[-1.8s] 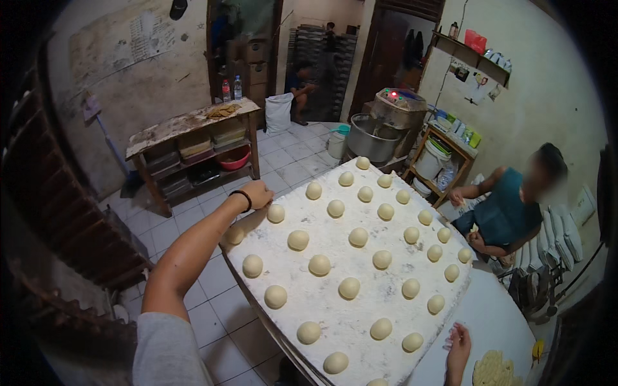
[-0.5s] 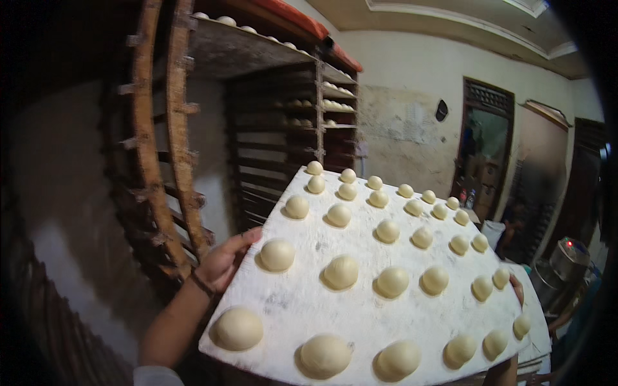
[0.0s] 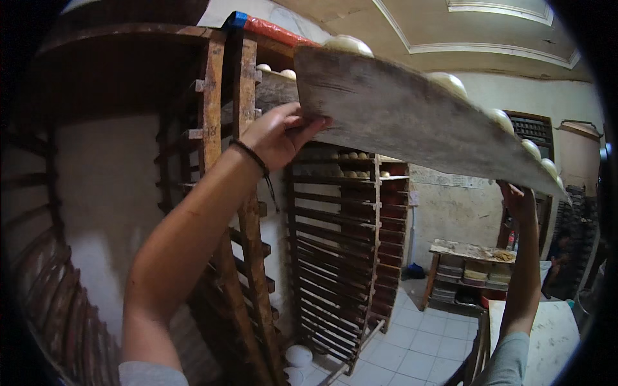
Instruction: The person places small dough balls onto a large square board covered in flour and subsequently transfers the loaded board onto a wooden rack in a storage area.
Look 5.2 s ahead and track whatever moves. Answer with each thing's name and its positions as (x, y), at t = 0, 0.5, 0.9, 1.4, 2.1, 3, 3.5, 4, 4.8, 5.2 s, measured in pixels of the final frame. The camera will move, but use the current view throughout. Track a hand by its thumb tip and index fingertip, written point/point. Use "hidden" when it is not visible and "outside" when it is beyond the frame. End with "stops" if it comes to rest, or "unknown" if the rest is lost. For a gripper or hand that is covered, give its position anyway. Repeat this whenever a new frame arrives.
floured board loaded with dough balls: (425, 121) (353, 56) (342, 64) (335, 68) (297, 82) (294, 89) (283, 101) (270, 113) (273, 117) hidden
left hand: (300, 76)/(317, 81) (263, 40)/(271, 49) (267, 26)/(273, 39) (273, 29)/(279, 42) (250, 74)/(253, 79) (305, 59)/(303, 64) (278, 74)/(274, 76) (257, 87)/(257, 90) (306, 359)/(307, 363) (280, 368)/(280, 373)
right hand: (526, 168)/(510, 163) (439, 89)/(428, 91) (425, 83)/(414, 85) (414, 87)/(404, 89) (376, 103)/(367, 104) (375, 91)/(367, 92) (349, 98)/(343, 99) (331, 104)/(324, 106) (354, 332)/(353, 336) outside

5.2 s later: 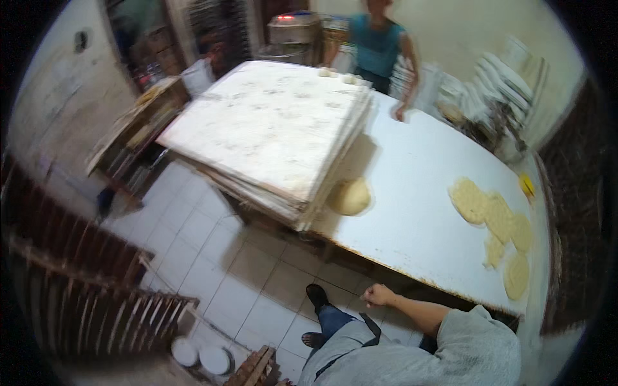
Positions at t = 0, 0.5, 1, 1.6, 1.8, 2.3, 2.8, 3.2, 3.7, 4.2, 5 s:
small dough ball: hidden hidden hidden hidden (493, 269) (479, 279) hidden hidden hidden hidden hidden
left hand: (259, 362)/(262, 360) (350, 306)/(348, 307) (539, 290)/(537, 287) (480, 290)/(479, 287) (447, 298)/(443, 299) (437, 244)/(434, 236) (439, 252)/(444, 246) (430, 264)/(433, 259) (429, 249)/(432, 243) (427, 262)/(431, 256) (435, 240)/(434, 234)
right hand: (361, 297)/(364, 302) (491, 267)/(485, 274) (489, 265)/(499, 265) (497, 258)/(502, 258) (490, 264)/(492, 266) (479, 280)/(481, 271) (465, 265)/(470, 254) (467, 283)/(472, 273) (474, 266)/(479, 259) (470, 279)/(472, 273) (473, 261)/(473, 255)

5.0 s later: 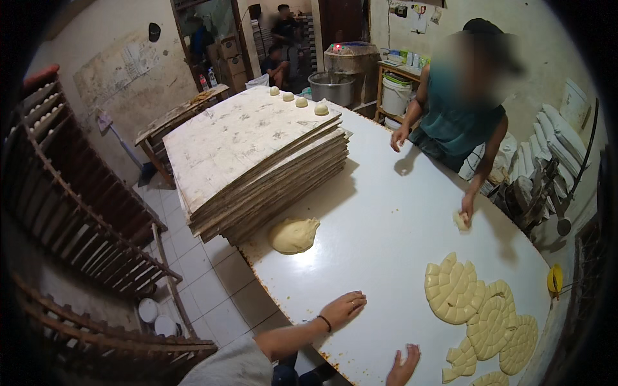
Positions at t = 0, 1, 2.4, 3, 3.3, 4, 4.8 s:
small dough ball: hidden (177, 169) (164, 185) stops
small dough ball: hidden (245, 227) (174, 198) stops
small dough ball: hidden hidden (406, 370) outside (361, 356) hidden hidden
small dough ball: hidden hidden (426, 365) (404, 359) stops
small dough ball: hidden hidden (442, 356) (417, 360) stops
left hand: (355, 315)/(358, 309) (193, 180)/(193, 167) (364, 381)/(364, 380) (292, 311)/(295, 304) (309, 321)/(319, 312) (320, 316)/(329, 311) (328, 326)/(337, 319)
right hand: (394, 359)/(402, 352) (247, 241)/(260, 227) (417, 365)/(413, 365) (447, 385)/(450, 383) (369, 354)/(380, 346) (363, 351)/(373, 343) (353, 350)/(360, 343)

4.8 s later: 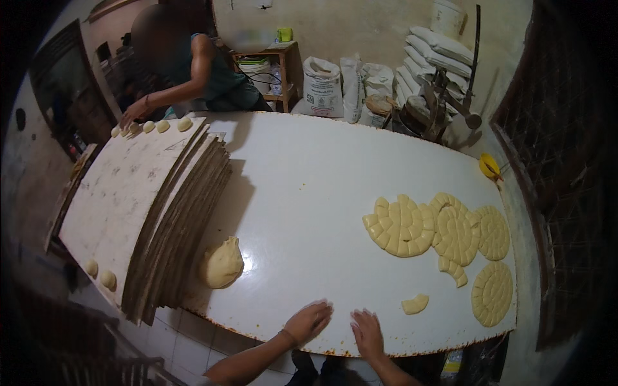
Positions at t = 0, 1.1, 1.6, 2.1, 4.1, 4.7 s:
small dough ball: hidden hidden hidden (121, 287) (71, 240) (71, 240)
small dough ball: (409, 307) (409, 307) (409, 307) hidden (401, 323) hidden
small dough ball: (421, 301) (421, 301) (421, 301) hidden (413, 319) hidden
left hand: (320, 318)/(324, 308) (314, 321)/(314, 314) (313, 317)/(312, 309) (114, 293)/(116, 275) (402, 325)/(394, 317) (344, 340)/(350, 328)
right hand: (356, 325)/(359, 315) (368, 321)/(369, 310) (362, 316)/(366, 305) (366, 334)/(365, 328) (407, 313)/(410, 305) (390, 337)/(391, 323)

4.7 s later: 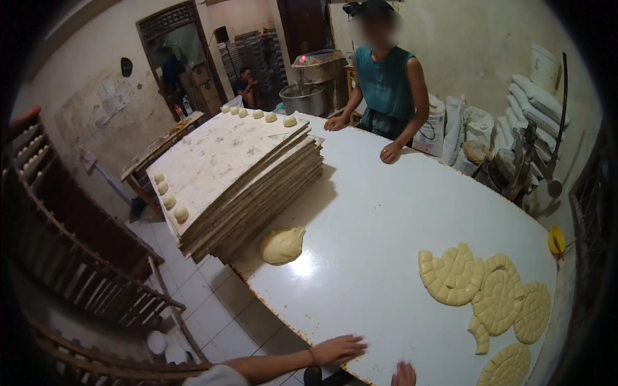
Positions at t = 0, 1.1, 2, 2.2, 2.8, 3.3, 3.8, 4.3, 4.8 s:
small dough ball: hidden hidden hidden hidden hidden hidden (210, 253) (159, 161) (154, 161)
small dough ball: hidden hidden hidden hidden hidden hidden hidden (249, 208) (161, 168)
left hand: (351, 359)/(362, 351) (349, 350)/(355, 346) (370, 313)/(373, 307) (340, 343)/(348, 337) (367, 325)/(370, 318) (351, 323)/(354, 317) (203, 257)/(222, 254) (166, 164)/(160, 155) (202, 304)/(207, 307)
right hand: (391, 376)/(399, 364) (394, 373)/(402, 363) (422, 350)/(430, 342) (403, 375)/(409, 368) (396, 363)/(405, 354) (412, 358)/(419, 352) (399, 345)/(404, 340) (236, 212)/(254, 207) (157, 170)/(162, 161)

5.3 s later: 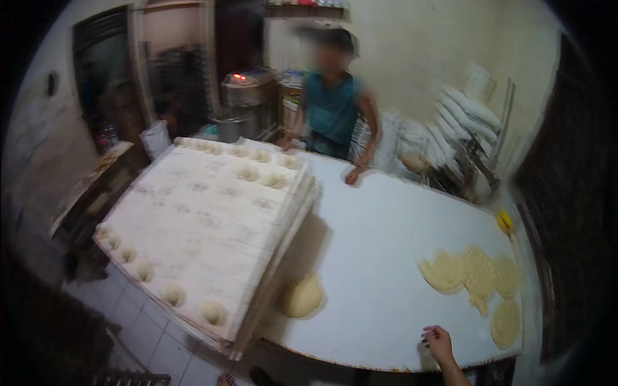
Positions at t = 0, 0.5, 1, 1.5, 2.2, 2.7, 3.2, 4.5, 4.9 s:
small dough piece: (480, 302) (480, 302) (409, 372) hidden hidden hidden hidden hidden (364, 347)
small dough piece: hidden (482, 304) (430, 373) hidden hidden hidden hidden hidden hidden
left hand: (217, 367)/(220, 365) outside (403, 377)/(401, 374) (385, 352)/(389, 341) (388, 348)/(390, 341) (356, 353)/(360, 348) (383, 328)/(383, 322) (372, 335)/(370, 330) (368, 342)/(371, 340)
right hand: (424, 333)/(422, 332) (468, 314)/(478, 306) (412, 374)/(412, 370) (419, 355)/(420, 345) (421, 349)/(422, 340) (433, 354)/(438, 343) (423, 334)/(428, 325) (434, 341)/(436, 335) (424, 358)/(422, 354)

